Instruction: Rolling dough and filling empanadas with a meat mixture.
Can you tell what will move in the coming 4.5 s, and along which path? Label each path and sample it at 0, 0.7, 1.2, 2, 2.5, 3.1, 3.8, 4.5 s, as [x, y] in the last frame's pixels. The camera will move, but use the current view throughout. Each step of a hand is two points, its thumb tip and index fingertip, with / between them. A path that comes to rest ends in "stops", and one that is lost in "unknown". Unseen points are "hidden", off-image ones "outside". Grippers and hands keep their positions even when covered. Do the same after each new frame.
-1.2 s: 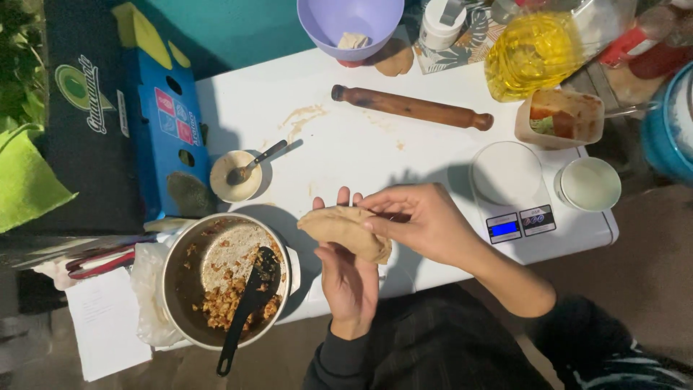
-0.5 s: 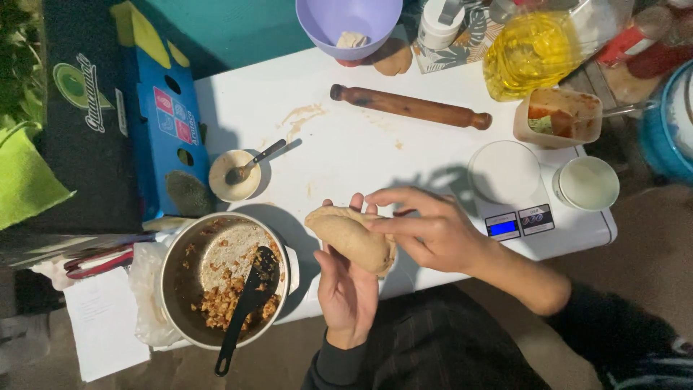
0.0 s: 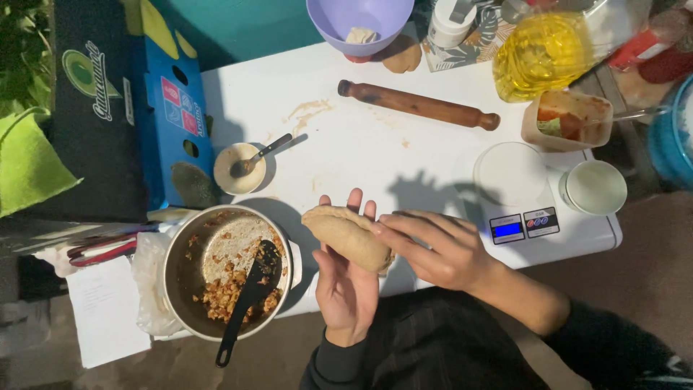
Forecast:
crimped dough empanada: [349, 236] [339, 234] [336, 229] [339, 227] [331, 221] [334, 219] [342, 221] [375, 237]
left hand: [312, 252]/[324, 201] [301, 252]/[314, 198] [300, 247]/[310, 197] [298, 242]/[311, 191] [294, 242]/[300, 193] [294, 238]/[305, 188] [292, 236]/[315, 186] [329, 266]/[343, 202]
right hand: [399, 236]/[380, 224] [393, 238]/[376, 228] [386, 234]/[378, 221] [392, 238]/[384, 230] [378, 229]/[378, 215] [383, 237]/[376, 231] [388, 253]/[385, 243] [415, 263]/[410, 222]

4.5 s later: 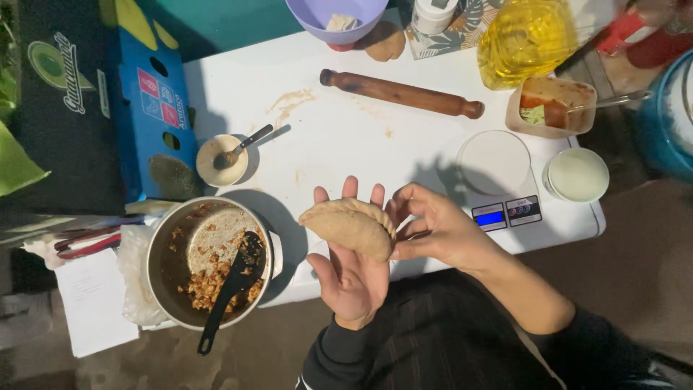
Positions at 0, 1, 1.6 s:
crimped dough empanada: [350, 226] [474, 252] [658, 267]
left hand: [302, 257]/[318, 192] [436, 246]/[466, 222] outside/[646, 235]
right hand: [393, 253]/[388, 211] [477, 264]/[482, 198] [645, 284]/[640, 258]

